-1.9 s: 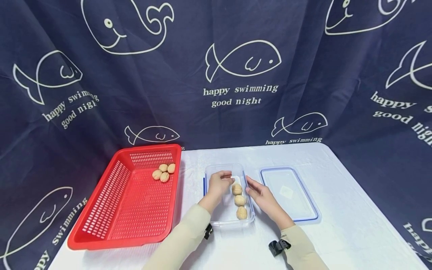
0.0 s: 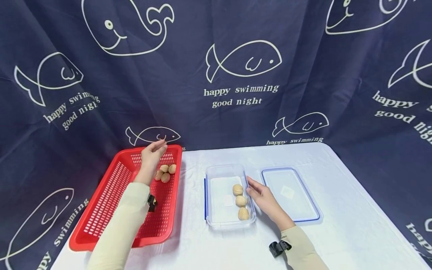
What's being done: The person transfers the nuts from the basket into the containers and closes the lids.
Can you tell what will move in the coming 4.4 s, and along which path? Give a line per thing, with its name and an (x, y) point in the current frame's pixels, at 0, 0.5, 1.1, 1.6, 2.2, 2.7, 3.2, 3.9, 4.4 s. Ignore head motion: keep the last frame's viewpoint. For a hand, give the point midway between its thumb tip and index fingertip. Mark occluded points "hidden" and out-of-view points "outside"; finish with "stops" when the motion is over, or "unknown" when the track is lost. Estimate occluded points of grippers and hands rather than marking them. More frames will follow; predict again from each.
walnut: (159, 175) (159, 175) (159, 175) (158, 175) (158, 175) (154, 171) (158, 160) (170, 148) (190, 139)
left hand: (168, 143) (156, 161) (158, 173) (161, 177) (160, 178) (157, 173) (161, 160) (172, 148) (193, 140)

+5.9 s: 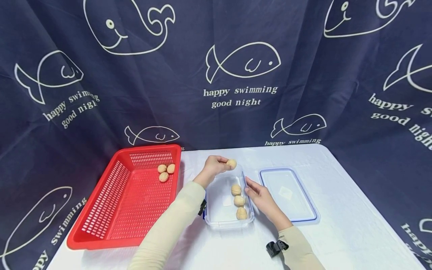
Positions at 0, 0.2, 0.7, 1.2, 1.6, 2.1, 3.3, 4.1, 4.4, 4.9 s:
walnut: (231, 164) (230, 169) (232, 179) stops
walnut: (163, 177) (163, 177) (163, 177) (163, 177) (163, 177) (163, 177) (164, 177) (163, 177) (162, 173) (167, 159)
left hand: (235, 166) (234, 171) (232, 172) (228, 160) (213, 147) (180, 146) (169, 174) (167, 177) (165, 173) (169, 158)

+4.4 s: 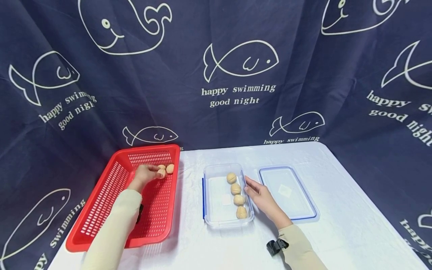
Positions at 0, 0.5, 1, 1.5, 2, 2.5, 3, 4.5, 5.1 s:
walnut: (161, 173) (166, 160) (175, 150) (195, 150) (217, 167) (232, 186) (231, 193) (229, 197) (229, 197)
left hand: (164, 173) (168, 159) (177, 149) (197, 150) (220, 167) (235, 187) (235, 192) (232, 162) (198, 129)

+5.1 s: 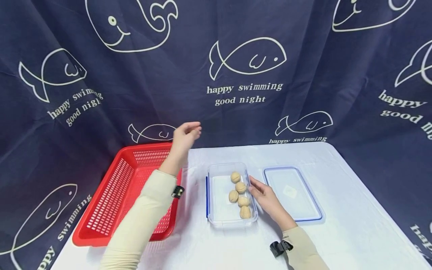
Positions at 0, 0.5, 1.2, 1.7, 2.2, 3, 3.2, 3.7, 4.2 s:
walnut: (174, 166) (174, 166) (174, 166) (175, 168) (173, 164) (173, 148) (177, 145) (201, 156) (222, 178)
left hand: (202, 128) (175, 146) (177, 165) (178, 170) (177, 165) (177, 148) (182, 146) (206, 157) (227, 180)

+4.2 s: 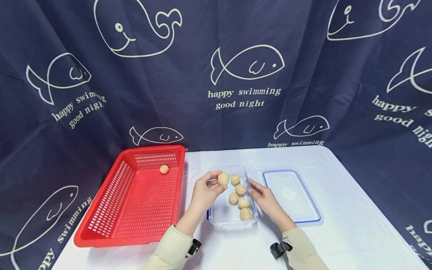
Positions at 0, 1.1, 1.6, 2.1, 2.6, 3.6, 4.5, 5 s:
walnut: (223, 178) (234, 209) stops
left hand: (228, 181) (238, 212) (237, 210) (238, 207) (236, 171) (170, 147) (167, 168) (171, 170)

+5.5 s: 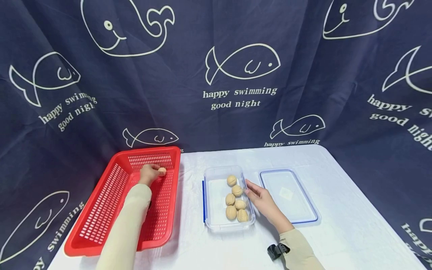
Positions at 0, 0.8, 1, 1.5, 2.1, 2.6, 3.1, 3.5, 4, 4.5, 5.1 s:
walnut: (162, 172) (164, 161) (164, 159) (164, 151) (173, 146) (187, 146) (204, 149) (213, 159) (218, 177) (222, 181) (225, 183)
left hand: (165, 172) (167, 162) (168, 159) (167, 151) (176, 145) (192, 146) (208, 149) (218, 159) (223, 177) (227, 182) (230, 184)

